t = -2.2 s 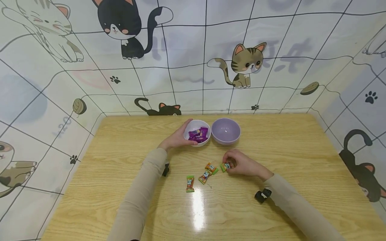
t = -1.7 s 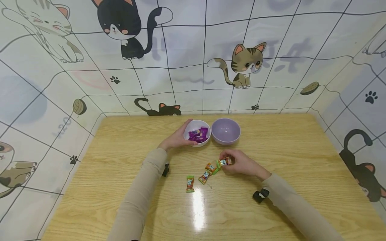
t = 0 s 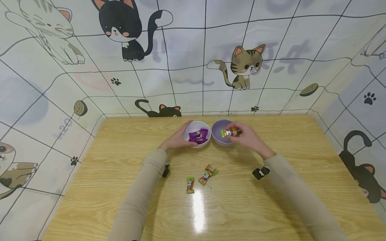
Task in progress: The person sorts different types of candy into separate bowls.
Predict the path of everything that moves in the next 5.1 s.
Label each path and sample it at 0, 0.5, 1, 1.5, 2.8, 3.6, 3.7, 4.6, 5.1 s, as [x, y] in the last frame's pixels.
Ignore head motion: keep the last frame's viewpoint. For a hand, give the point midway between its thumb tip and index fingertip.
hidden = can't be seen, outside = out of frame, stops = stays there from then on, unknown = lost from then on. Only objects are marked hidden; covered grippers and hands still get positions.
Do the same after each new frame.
green and red wrapped candy: [230, 133] [223, 136] stops
orange and green wrapped candy: [212, 170] [212, 170] [212, 170] [212, 170] [211, 169] [211, 168] [211, 168] [215, 166] [220, 164]
right hand: [229, 134] [229, 130] [229, 138] [225, 149] [213, 170] [214, 169] [214, 169] [215, 169] [220, 166]

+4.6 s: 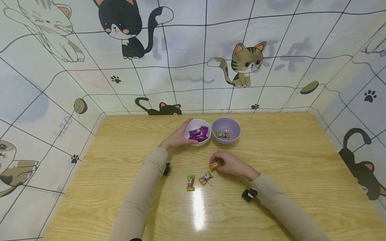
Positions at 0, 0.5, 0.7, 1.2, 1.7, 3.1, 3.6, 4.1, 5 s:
orange and green wrapped candy: [215, 164] [220, 162] [223, 158] [229, 144] [230, 134] [225, 137] stops
right hand: [216, 167] [221, 164] [222, 161] [229, 147] [231, 136] [225, 153] [219, 161] [211, 173] [208, 174]

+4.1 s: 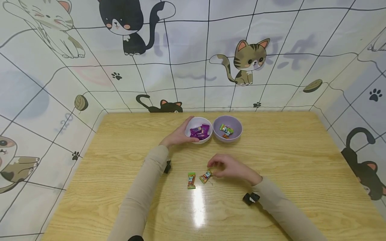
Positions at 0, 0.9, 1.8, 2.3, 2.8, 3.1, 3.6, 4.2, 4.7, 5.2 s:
green and red wrapped candy: [206, 176] [205, 172] [211, 164] [221, 158] [229, 148] [231, 140] [231, 133] [227, 132] stops
right hand: [212, 171] [209, 173] [215, 165] [225, 160] [232, 150] [234, 143] [234, 135] [234, 130] [235, 137] [224, 151]

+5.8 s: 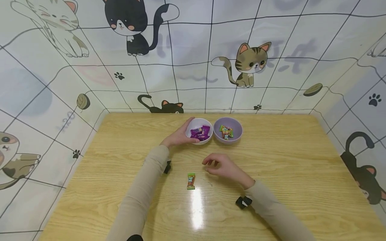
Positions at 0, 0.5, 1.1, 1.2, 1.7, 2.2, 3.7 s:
green and red wrapped candy: [191, 181] [191, 181] [191, 182] [190, 182] [192, 182] [193, 178] [227, 144]
right hand: [207, 167] [195, 177] [191, 183] [191, 183] [194, 183] [195, 179] [229, 144]

